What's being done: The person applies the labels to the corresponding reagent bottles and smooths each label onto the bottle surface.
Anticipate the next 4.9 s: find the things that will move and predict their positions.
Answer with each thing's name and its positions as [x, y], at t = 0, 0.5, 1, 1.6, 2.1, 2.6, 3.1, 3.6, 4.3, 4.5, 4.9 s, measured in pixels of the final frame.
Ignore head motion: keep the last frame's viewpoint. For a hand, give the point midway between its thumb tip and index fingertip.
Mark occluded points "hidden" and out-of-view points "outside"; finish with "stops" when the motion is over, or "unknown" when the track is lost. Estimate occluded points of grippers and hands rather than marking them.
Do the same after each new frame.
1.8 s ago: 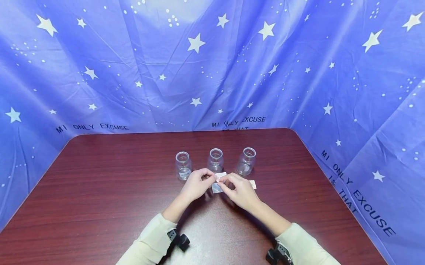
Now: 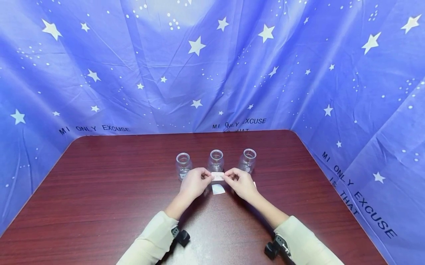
left hand: [215, 178] [215, 177] [215, 177] [214, 175] [213, 174] [213, 175] [211, 169] stops
right hand: [227, 178] [227, 176] [226, 174] [226, 173] [226, 173] [225, 171] [226, 167] [221, 166] [226, 163] [226, 165] [222, 169]

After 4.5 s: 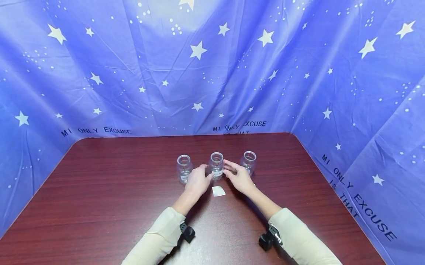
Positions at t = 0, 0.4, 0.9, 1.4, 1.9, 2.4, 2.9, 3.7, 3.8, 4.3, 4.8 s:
left hand: [213, 171] [213, 171] [213, 171] [213, 169] [213, 169] [213, 173] [225, 181] [247, 191] stops
right hand: [226, 167] [222, 170] [225, 168] [224, 167] [226, 166] [229, 169] [234, 173] [255, 184] [257, 185] [258, 189] [257, 190]

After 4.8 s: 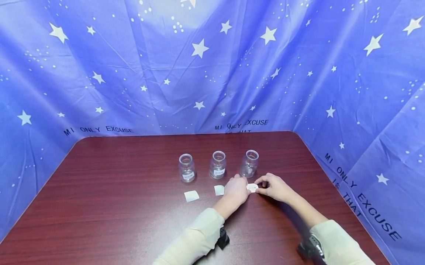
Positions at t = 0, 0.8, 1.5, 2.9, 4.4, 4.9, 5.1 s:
small white adhesive label: [252, 188] [253, 188] [251, 184] [249, 184] [246, 179] stops
left hand: [252, 191] [252, 191] [250, 190] [252, 186] [249, 182] stops
right hand: [260, 189] [259, 190] [257, 188] [253, 185] [251, 181] stops

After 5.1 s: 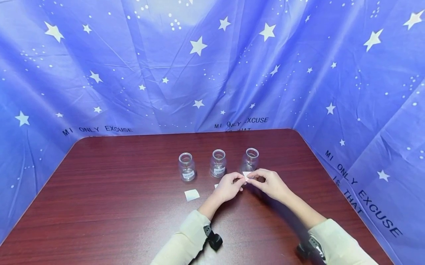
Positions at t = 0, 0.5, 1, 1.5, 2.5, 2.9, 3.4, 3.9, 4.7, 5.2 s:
small white adhesive label: [248, 175] [248, 178] [247, 177] [248, 177] [255, 171] [260, 171] [257, 173] [257, 174] [255, 175] [251, 176]
white label backing paper: hidden hidden hidden hidden [249, 177] [249, 180] [250, 186] stops
left hand: [249, 181] [249, 181] [249, 179] [250, 180] [247, 184] [247, 187] [247, 194] [246, 195] [246, 190] [248, 179]
right hand: [251, 180] [251, 181] [250, 179] [253, 178] [264, 170] [268, 169] [267, 172] [266, 172] [264, 174] [259, 176]

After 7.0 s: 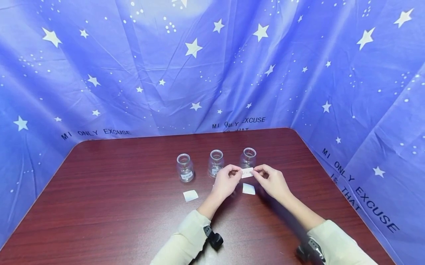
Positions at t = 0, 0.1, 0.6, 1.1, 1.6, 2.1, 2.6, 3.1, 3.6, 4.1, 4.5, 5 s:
left hand: [245, 172] [246, 173] [248, 173] [247, 173] [248, 171] [248, 170] [247, 170] [246, 168] [245, 163] stops
right hand: [257, 173] [257, 174] [259, 174] [258, 175] [259, 173] [258, 170] [259, 169] [259, 165] stops

